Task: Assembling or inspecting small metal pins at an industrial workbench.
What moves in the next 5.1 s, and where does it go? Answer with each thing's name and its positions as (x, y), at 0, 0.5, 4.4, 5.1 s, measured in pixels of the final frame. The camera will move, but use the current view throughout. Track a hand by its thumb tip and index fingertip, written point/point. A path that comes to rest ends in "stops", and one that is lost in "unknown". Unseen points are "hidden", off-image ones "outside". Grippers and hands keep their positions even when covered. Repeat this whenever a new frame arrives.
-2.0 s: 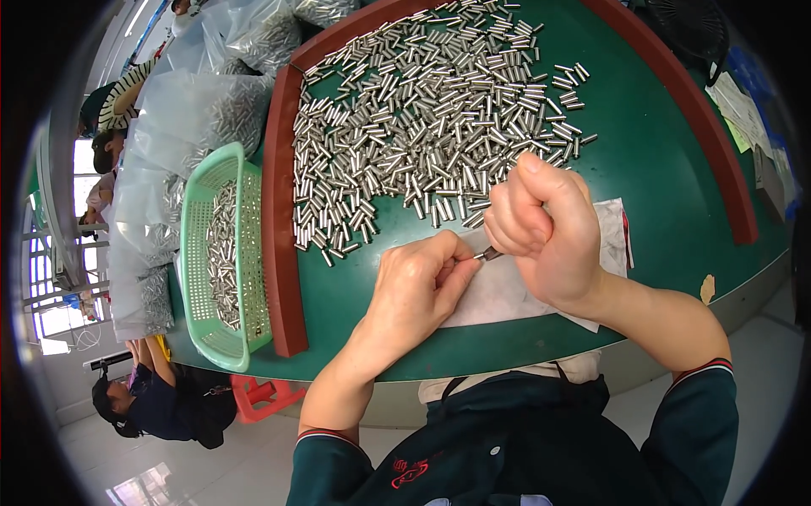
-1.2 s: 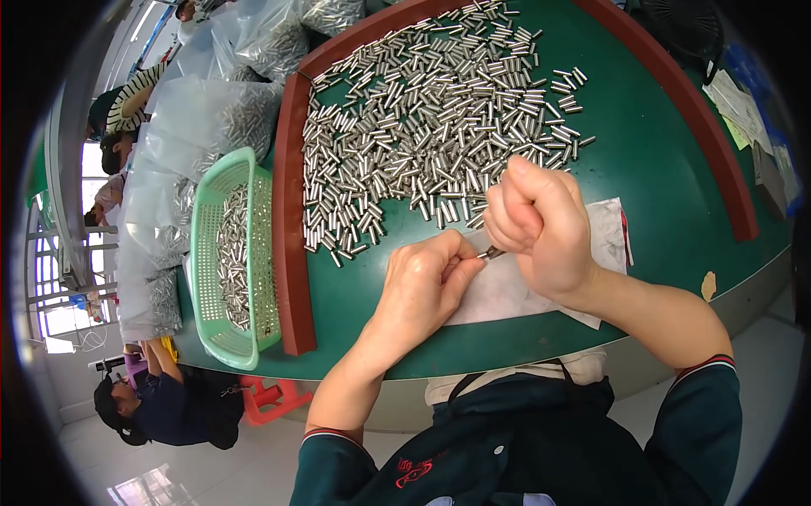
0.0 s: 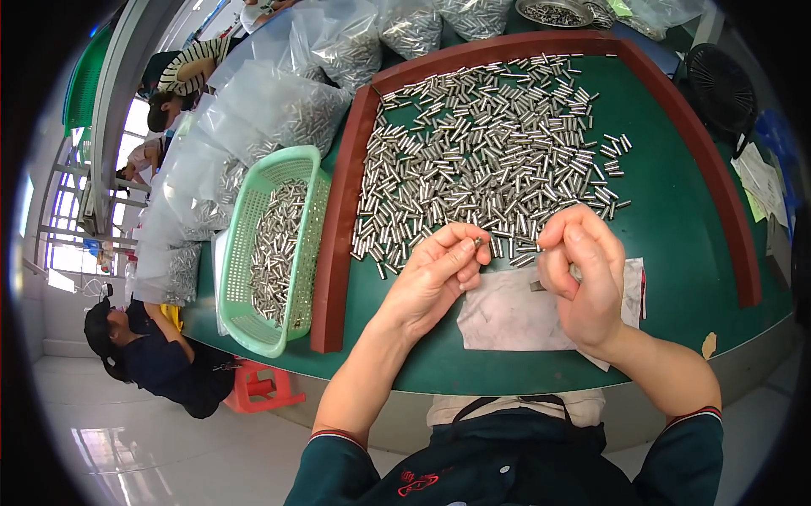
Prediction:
small steel pin: (478, 242) (451, 251) hidden hidden
left hand: (470, 240)/(483, 237) (444, 225)/(462, 247) (452, 233)/(471, 238) (438, 223)/(462, 233)

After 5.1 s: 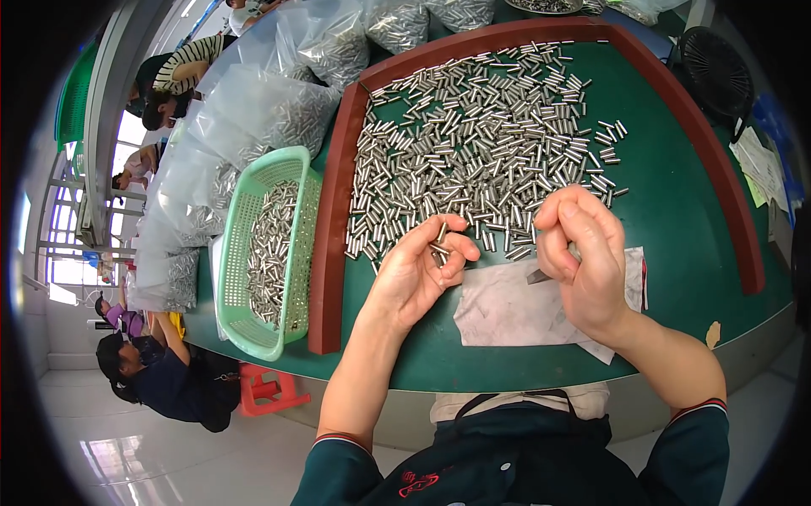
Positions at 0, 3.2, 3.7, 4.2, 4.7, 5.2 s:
small steel pin: hidden (484, 239) (483, 246) (512, 278) stops
left hand: (431, 218)/(456, 227) (476, 244)/(473, 244) (478, 252)/(479, 251) (503, 285)/(493, 281) stops

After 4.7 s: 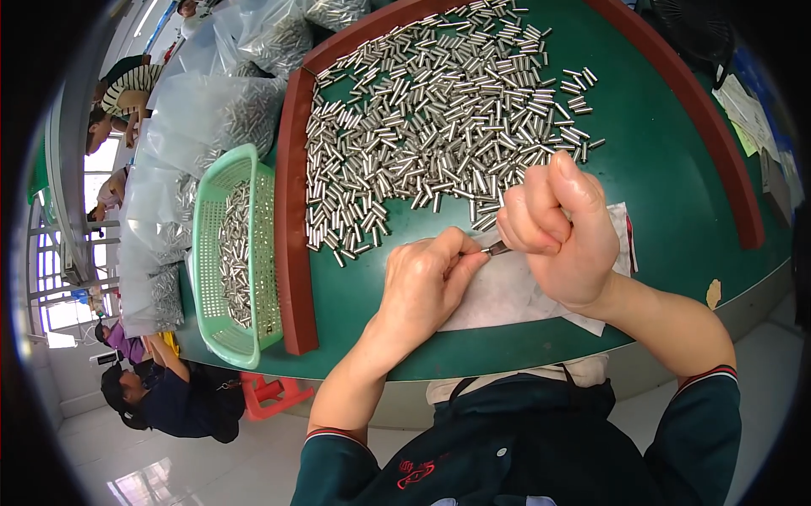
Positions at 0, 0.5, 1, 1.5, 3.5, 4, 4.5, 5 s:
small steel pin: (485, 250) (483, 250) (428, 217) (405, 230) hidden hidden hidden hidden
left hand: (476, 259)/(464, 256) (476, 257)/(463, 258) (417, 216)/(424, 223) (386, 190)/(421, 210) (421, 208)/(439, 204) (403, 197)/(426, 207) (433, 210)/(421, 204) (422, 214)/(434, 211)
right hand: (559, 147)/(562, 227) (536, 182)/(548, 256) (533, 165)/(560, 240) (538, 155)/(562, 225) (536, 143)/(561, 214) unknown

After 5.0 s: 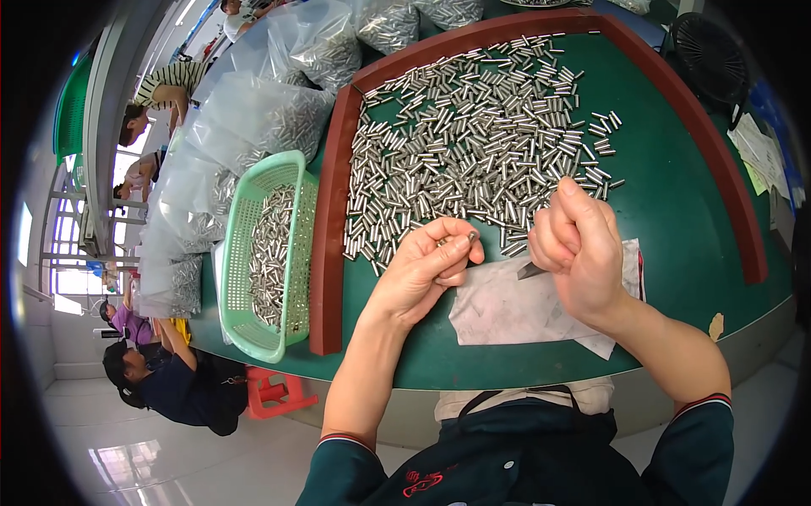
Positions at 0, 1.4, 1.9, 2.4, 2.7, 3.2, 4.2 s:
small steel pin: hidden (510, 279) (511, 279) (511, 279) (510, 279) (482, 257) hidden
left hand: (458, 236)/(469, 234) (501, 286)/(489, 286) (500, 285)/(489, 285) (499, 286)/(490, 287) (500, 286)/(489, 286) (472, 260)/(471, 265) (437, 221)/(428, 211)
right hand: (565, 183)/(580, 245) (567, 188)/(583, 258) (556, 200)/(576, 263) unknown

